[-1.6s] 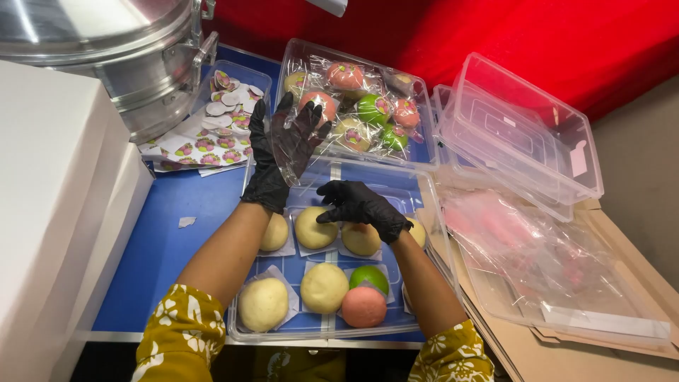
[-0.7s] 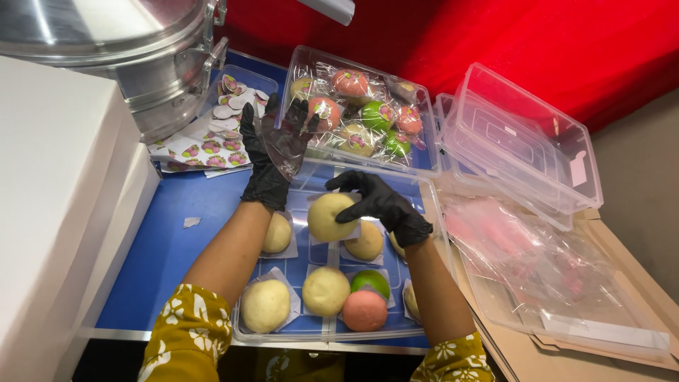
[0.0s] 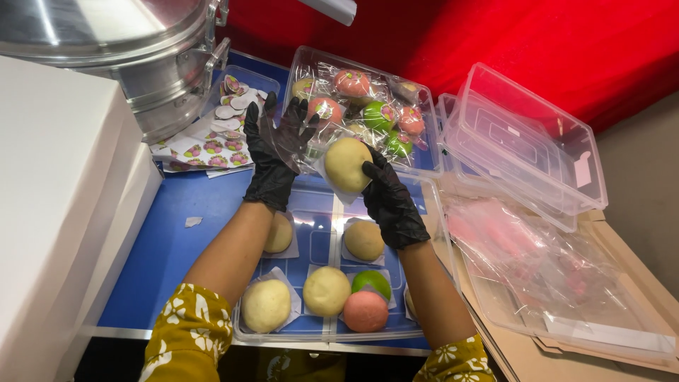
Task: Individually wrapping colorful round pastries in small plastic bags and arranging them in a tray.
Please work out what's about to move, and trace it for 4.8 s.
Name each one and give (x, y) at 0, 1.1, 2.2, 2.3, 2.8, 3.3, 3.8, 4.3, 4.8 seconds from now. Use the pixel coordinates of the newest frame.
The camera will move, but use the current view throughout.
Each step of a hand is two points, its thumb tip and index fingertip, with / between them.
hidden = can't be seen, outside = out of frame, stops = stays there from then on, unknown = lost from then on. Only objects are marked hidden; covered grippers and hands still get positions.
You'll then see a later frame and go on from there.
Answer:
cream round bun on paper liner: (348, 166) (343, 234) (330, 222) stops
small clear plastic bag: (289, 140) (288, 151) (307, 156) (309, 154) (335, 156) (362, 134) (363, 147) (367, 144) (365, 164)
left hand: (277, 113)/(278, 91) (253, 106)/(275, 95) (274, 108)/(277, 108) (268, 107)/(273, 106) (291, 109)/(268, 105) (331, 124)/(347, 115) (338, 136)/(354, 123) (342, 154)/(339, 140) (340, 141)/(350, 139)
right hand: (361, 162)/(362, 142) (371, 235)/(338, 169) (338, 212)/(340, 175) (357, 185)/(364, 161) (363, 163)/(379, 144) (393, 152)/(422, 135) (393, 154)/(416, 131) (396, 152)/(414, 137) (393, 149)/(417, 137)

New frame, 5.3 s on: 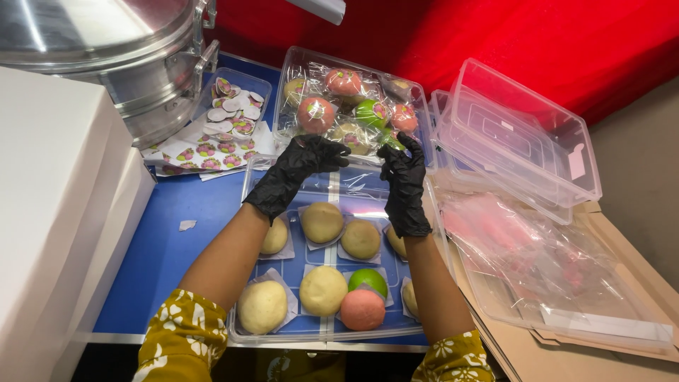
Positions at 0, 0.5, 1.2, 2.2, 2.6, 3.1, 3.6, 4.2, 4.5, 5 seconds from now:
small clear plastic bag: (359, 170) (357, 159) (358, 147) (371, 166) (370, 188) (363, 174) (359, 177) (291, 136) stops
left hand: (322, 159)/(339, 146) (322, 153)/(330, 137) (322, 148)/(330, 127) (342, 140)/(347, 139) (344, 153)/(351, 143) (346, 136)/(337, 107) (324, 126)/(336, 120) (225, 116)/(265, 99) (235, 111)/(272, 101) (238, 106)/(277, 103)
right hand: (387, 157)/(402, 134) (378, 152)/(389, 139) (377, 150)/(374, 149) (360, 186)/(352, 157) (359, 182)/(350, 146) (338, 167)/(352, 128) (357, 172)/(349, 167) (342, 183)/(340, 173) (337, 206)/(341, 201) (324, 223)/(331, 201)

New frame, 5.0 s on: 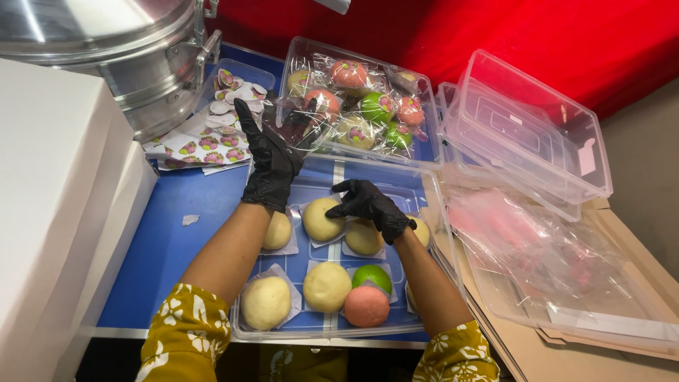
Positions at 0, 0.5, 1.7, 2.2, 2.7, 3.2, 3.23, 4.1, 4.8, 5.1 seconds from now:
cream round bun on paper liner: (324, 220) (321, 224) (361, 152) (379, 156) (365, 165) (355, 166) (355, 165) (353, 152) (344, 150) (344, 152)
small clear plastic bag: (297, 129) (295, 129) (334, 122) (360, 156) (354, 165) (351, 166) (351, 165) (357, 153) (360, 148) (362, 148)
left hand: (239, 96)/(279, 93) (240, 95)/(281, 91) (293, 101)/(319, 92) (330, 138)/(341, 129) (306, 141)/(319, 129) (339, 150)/(329, 129) (337, 150)/(329, 131) (345, 141)/(342, 138) (333, 153)/(348, 147) (355, 147)/(348, 135)
right hand: (327, 216)/(335, 194) (321, 219)/(328, 197) (372, 158)/(371, 145) (387, 160)/(401, 136) (384, 165)/(390, 150) (386, 159)/(385, 151) (385, 161)/(385, 151) (367, 154)/(379, 149) (385, 165)/(388, 150) (383, 166)/(384, 148)

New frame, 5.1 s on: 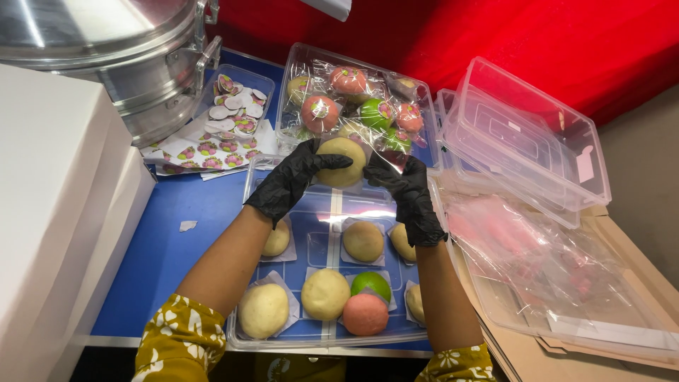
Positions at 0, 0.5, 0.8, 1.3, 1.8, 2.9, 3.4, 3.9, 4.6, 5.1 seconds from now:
cream round bun on paper liner: (339, 162) (322, 145) (323, 131) (361, 147) (366, 152) (376, 146) (364, 150) (344, 136) (349, 137) (352, 160)
small clear plastic bag: (359, 157) (351, 137) (350, 109) (366, 138) (382, 127) (392, 126) (377, 129) (361, 111) (368, 119) (374, 155)
round pink and green sticker: hidden hidden hidden hidden hidden (371, 164) (368, 162) (350, 145) (484, 119) (392, 162)
left hand: (351, 156)/(344, 144) (327, 138)/(321, 132) (324, 126)/(322, 117) (373, 147)/(362, 140) (246, 97)/(242, 85) (348, 170)/(357, 154) (362, 167)/(364, 153) (343, 143)/(346, 141) (341, 148)/(338, 124) (349, 166)/(324, 103)
right hand: (380, 175)/(381, 156) (389, 163)/(400, 134) (409, 144)/(442, 118) (364, 160)/(390, 140) (372, 160)/(396, 146) (382, 152)/(397, 145) (370, 157)/(390, 141) (387, 154)/(418, 142) (458, 134)/(494, 132) (400, 155)/(404, 145)

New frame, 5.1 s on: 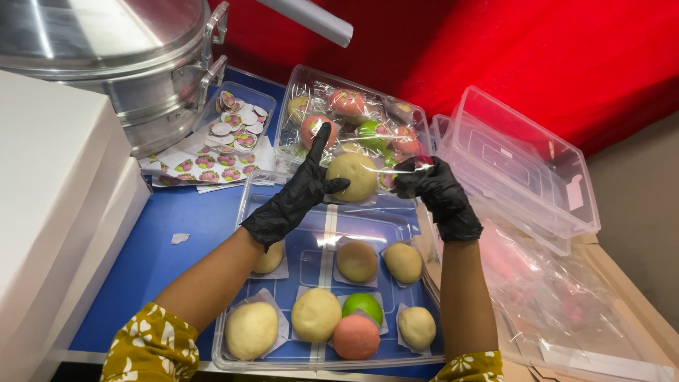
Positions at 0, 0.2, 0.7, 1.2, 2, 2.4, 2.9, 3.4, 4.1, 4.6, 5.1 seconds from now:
cream round bun on paper liner: (351, 177) (354, 183) (354, 191) (348, 187) (334, 144) (347, 156) (357, 170) (365, 190) (359, 181) (356, 180) (342, 164)
small clear plastic bag: (373, 173) (375, 178) (377, 187) (376, 181) (350, 114) (360, 129) (384, 159) (393, 187) (387, 180) (385, 178) (368, 153)
round pink and green sticker: (390, 180) (378, 185) (364, 193) (353, 189) (333, 150) (345, 163) (355, 177) (362, 196) (357, 186) (354, 183) (340, 167)
left hand: (348, 182)/(327, 122) (355, 189)/(335, 125) (358, 192)/(334, 129) (353, 192)/(320, 130) (333, 158)/(299, 122) (347, 166)/(322, 126) (354, 177)/(347, 142) (359, 204)/(360, 152) (356, 195)/(357, 150) (352, 186)/(352, 147) (343, 166)/(331, 130)
right hand: (399, 174)/(402, 165) (396, 182)/(395, 172) (381, 189)/(380, 182) (377, 187)/(379, 176) (380, 162)/(392, 144) (381, 163)/(386, 156) (472, 154)/(479, 143) (409, 200)/(406, 181) (421, 189)/(413, 171) (412, 201)/(410, 162) (426, 169)/(431, 132)

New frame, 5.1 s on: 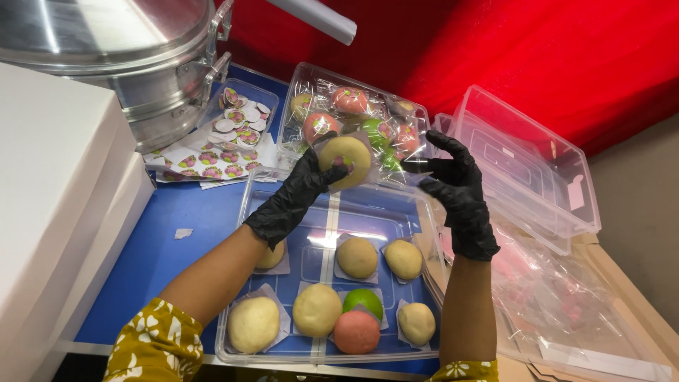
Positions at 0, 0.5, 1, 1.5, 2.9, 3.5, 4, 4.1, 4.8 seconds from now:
cream round bun on paper liner: (345, 162) (343, 154) (358, 176) (353, 178) (353, 179) (352, 183) (357, 189) (357, 188) (349, 193)
small clear plastic bag: (371, 152) (358, 132) (361, 162) (357, 166) (356, 165) (356, 170) (359, 175) (360, 173) (353, 180)
round pink and green sticker: (343, 164) (341, 161) (358, 184) (350, 185) (352, 188) (352, 193) (359, 198) (360, 194) (349, 204)
left hand: (346, 165)/(334, 128) (351, 158)/(341, 132) (346, 151)/(346, 139) (329, 160)/(335, 144) (345, 164)/(344, 168) (334, 154)/(340, 161) (340, 153)/(346, 162) (339, 152)/(345, 158) (343, 156)/(338, 155)
right hand: (429, 168)/(435, 131) (382, 158)/(389, 145) (400, 155)/(408, 149) (401, 160)/(429, 143) (396, 162)/(398, 157) (399, 160)/(393, 160) (404, 163)/(425, 150) (398, 163)/(424, 153) (385, 182)/(378, 163)

